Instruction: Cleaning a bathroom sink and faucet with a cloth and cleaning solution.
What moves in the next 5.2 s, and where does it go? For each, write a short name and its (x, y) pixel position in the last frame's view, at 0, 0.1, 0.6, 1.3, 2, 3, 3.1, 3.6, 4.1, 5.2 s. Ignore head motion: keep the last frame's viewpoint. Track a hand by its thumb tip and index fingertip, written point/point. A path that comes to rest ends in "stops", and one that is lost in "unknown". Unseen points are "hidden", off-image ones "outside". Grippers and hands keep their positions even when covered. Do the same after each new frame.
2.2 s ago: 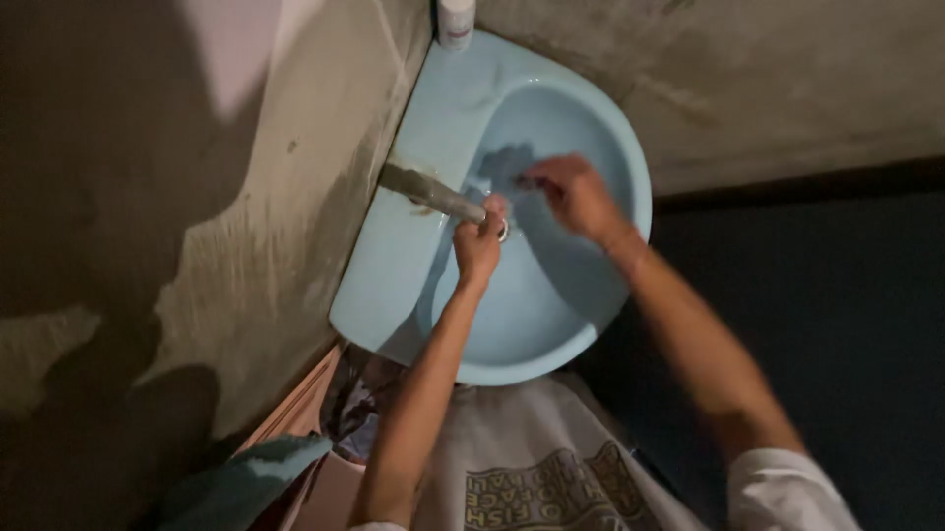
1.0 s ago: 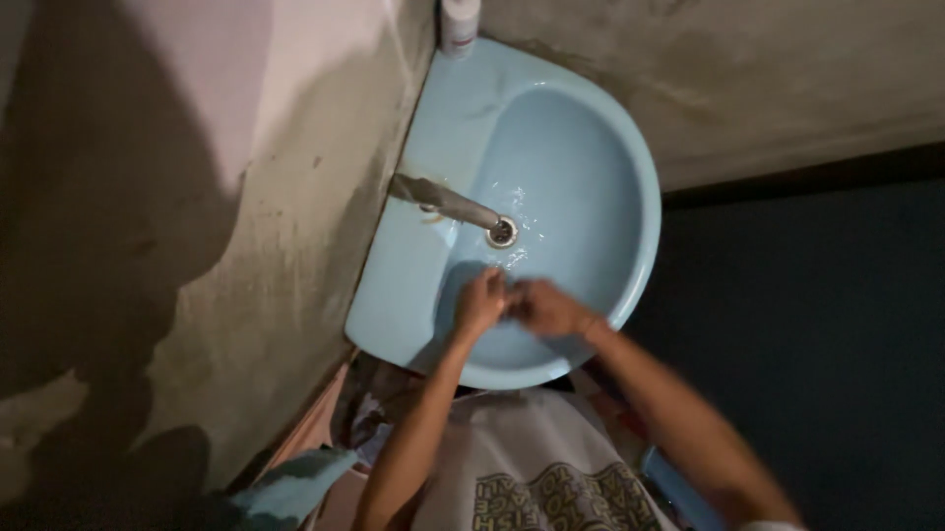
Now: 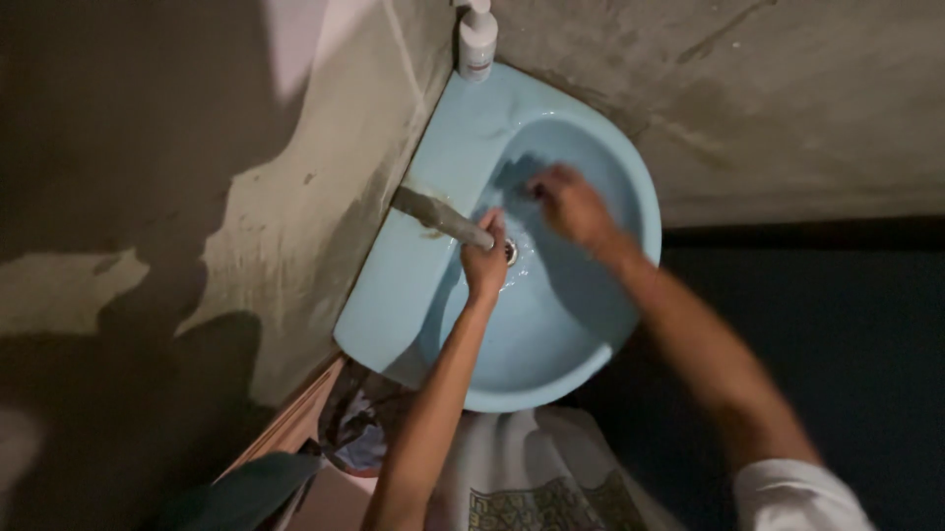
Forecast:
small dark scrubbing cloth: (533, 189) (571, 155) (540, 194) (496, 241) (453, 294) (511, 242) (510, 227) (484, 201) (489, 242) (479, 74)
left hand: (500, 222)/(498, 212) (502, 208)/(496, 195) (490, 276)/(486, 253) (477, 245)/(475, 233) (453, 298)/(444, 286) (481, 246)/(483, 246) (474, 260)/(472, 256) (465, 272)/(473, 273) (475, 237)/(485, 239) (509, 202)/(510, 199)
right hand: (548, 197)/(534, 186) (573, 181)/(563, 171) (552, 207)/(544, 193) (494, 262)/(490, 243) (457, 301)/(451, 291) (516, 234)/(520, 222) (498, 225)/(509, 208) (477, 198)/(486, 188) (485, 239)/(482, 233) (485, 107)/(476, 87)

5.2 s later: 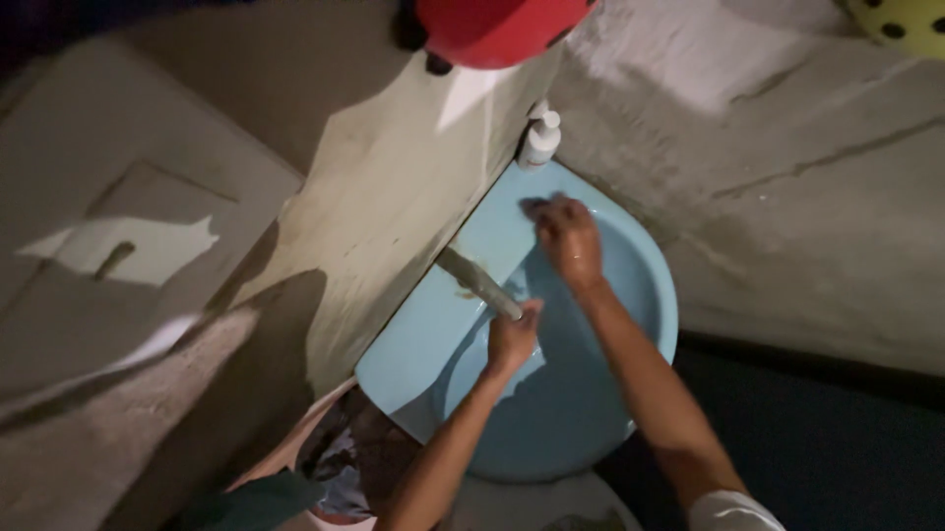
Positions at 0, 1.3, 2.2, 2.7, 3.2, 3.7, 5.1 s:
white pump bottle: (540, 142) (539, 111) (497, 157) (503, 139) (520, 118) (545, 111) (543, 142)
small dark scrubbing cloth: (537, 208) (517, 291) (514, 204) (514, 200) hidden hidden (594, 229)
left hand: (536, 310)/(537, 306) (555, 113)/(546, 93) (500, 152)/(491, 141) (503, 139)/(495, 125) (521, 120)/(512, 100) (547, 103)/(540, 86) (546, 166)/(529, 134)
right hand: (537, 234)/(533, 218) (517, 298)/(511, 273) (529, 227)/(502, 209) (519, 226)/(500, 210) (529, 255)/(495, 239) (530, 271)/(502, 257) (581, 224)/(582, 202)

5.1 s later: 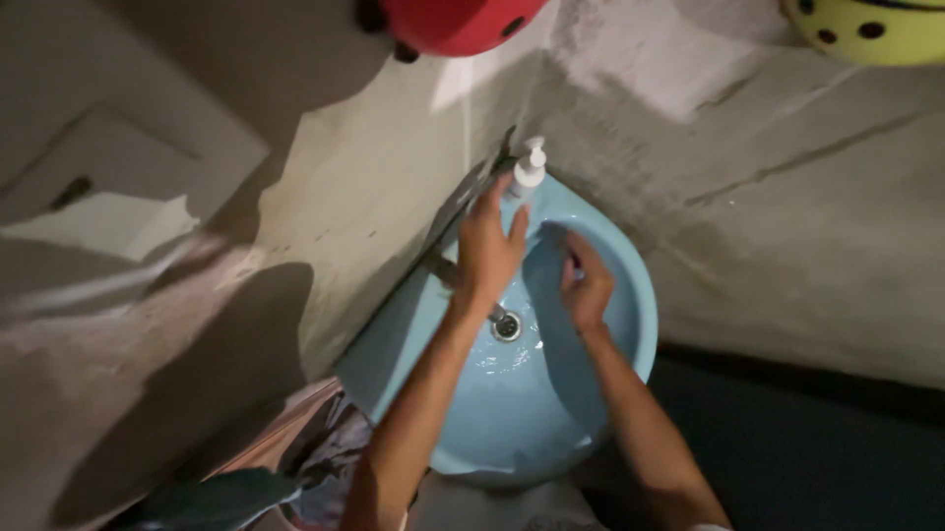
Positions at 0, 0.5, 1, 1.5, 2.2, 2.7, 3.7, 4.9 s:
small dark scrubbing cloth: (573, 263) (507, 318) (470, 231) (484, 269) (546, 258) (495, 333) (524, 264) (508, 358)
left hand: (523, 205)/(507, 175) (482, 341)/(490, 340) (518, 314)/(516, 323) (501, 319)/(503, 318) (503, 325)/(503, 323) (475, 338)/(474, 332) (503, 328)/(500, 322) (488, 330)/(488, 326)
right hand: (561, 257)/(562, 236) (510, 313)/(505, 297) (486, 240)/(476, 226) (496, 283)/(486, 264) (559, 268)/(551, 263) (494, 324)/(497, 318) (533, 273)/(533, 263) (506, 365)/(505, 348)

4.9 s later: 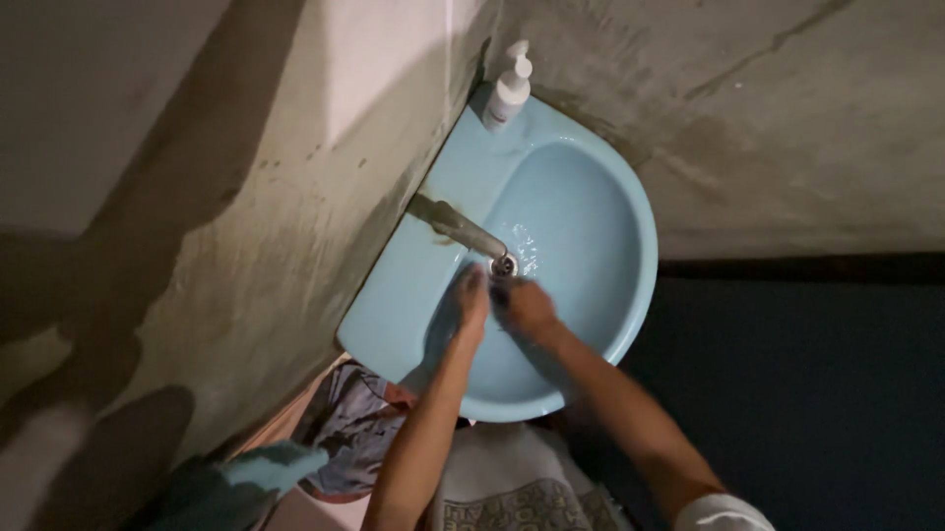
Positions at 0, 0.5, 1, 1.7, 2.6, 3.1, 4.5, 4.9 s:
small dark scrubbing cloth: (501, 294) (495, 280) (475, 274) (501, 166) (485, 169) (480, 227) (493, 269) (455, 301)
left hand: (476, 268)/(477, 264) (476, 271)/(485, 259) (440, 300)/(443, 296) (498, 262)/(500, 249) (477, 271)/(477, 263) (475, 268)/(480, 263) (482, 281)/(478, 264) (451, 326)/(461, 304)
right hand: (499, 301)/(496, 285) (497, 277)/(496, 264) (470, 281)/(471, 275) (519, 178)/(513, 152) (493, 182)/(489, 159) (488, 224)/(488, 218) (494, 269)/(497, 255) (468, 307)/(456, 291)

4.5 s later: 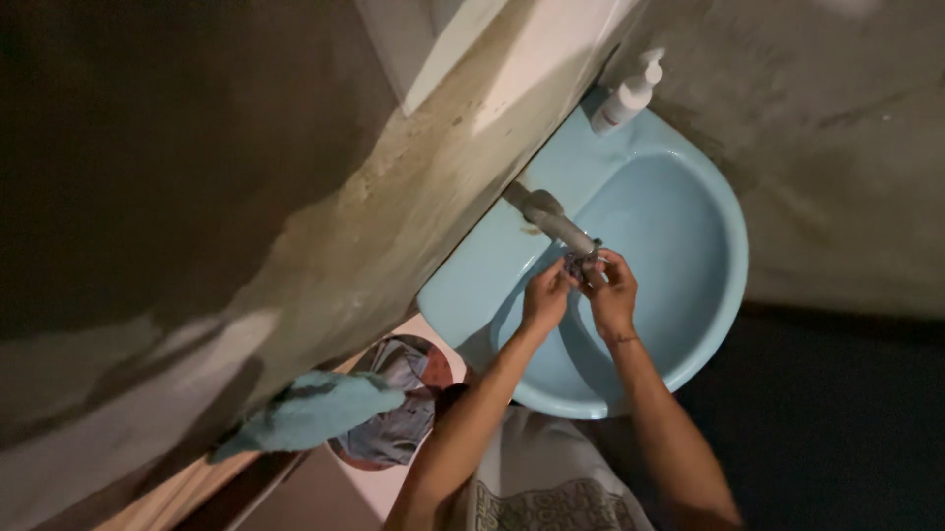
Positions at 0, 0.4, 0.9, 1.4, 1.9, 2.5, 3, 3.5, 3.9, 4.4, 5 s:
small dark scrubbing cloth: (585, 265) (553, 285) (520, 298) (501, 313) (540, 284) (547, 272) (503, 313) (570, 260) (569, 263) (552, 289) (548, 364)
left hand: (571, 275)/(569, 257) (536, 310)/(549, 292) (489, 360)/(491, 335) (494, 379)/(476, 335) (493, 326)/(496, 287) (481, 326)/(496, 284) (482, 331)/(498, 285) (550, 313)/(552, 277) (555, 253)/(564, 255) (536, 283)/(531, 262) (551, 406)/(539, 368)
right hand: (587, 265)/(593, 253) (564, 294)/(557, 276) (537, 315)/(518, 295) (531, 335)/(509, 313) (538, 283)/(541, 284) (539, 267)/(543, 271) (502, 318)/(509, 316) (575, 261)/(573, 244) (572, 253)/(567, 242) (553, 294)/(550, 286) (563, 369)/(563, 365)

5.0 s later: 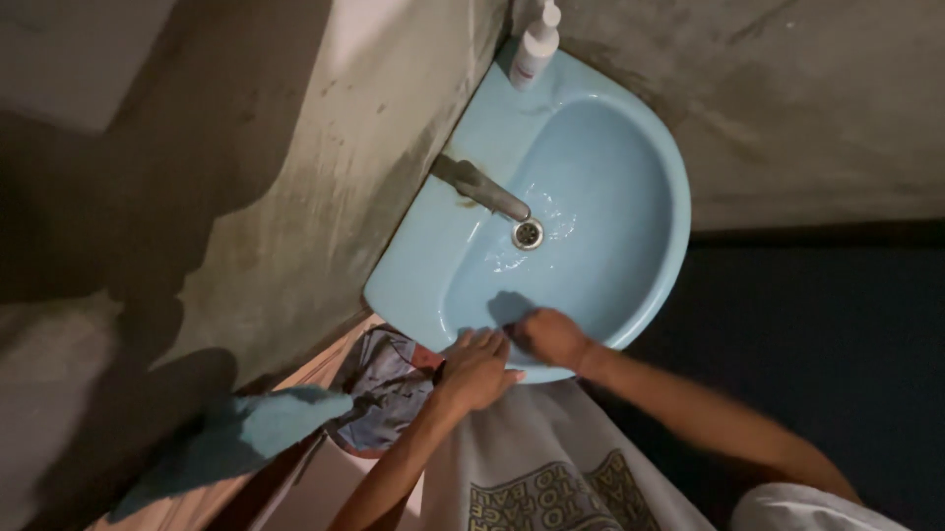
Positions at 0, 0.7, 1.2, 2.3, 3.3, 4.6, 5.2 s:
small dark scrubbing cloth: (517, 333) (614, 234) (535, 252) (506, 256) (574, 156) (590, 151) (588, 199)
left hand: (519, 374)/(502, 340) (538, 330)/(533, 312) (524, 232)/(519, 238) (483, 245)/(489, 239) (531, 237)/(526, 223) (539, 217)/(543, 214) (517, 235)/(520, 244)
right hand: (531, 335)/(532, 332) (611, 263)/(604, 254) (533, 261)/(526, 250) (507, 263)/(499, 240) (571, 172)/(576, 154) (597, 170)/(588, 145) (586, 218)/(588, 203)

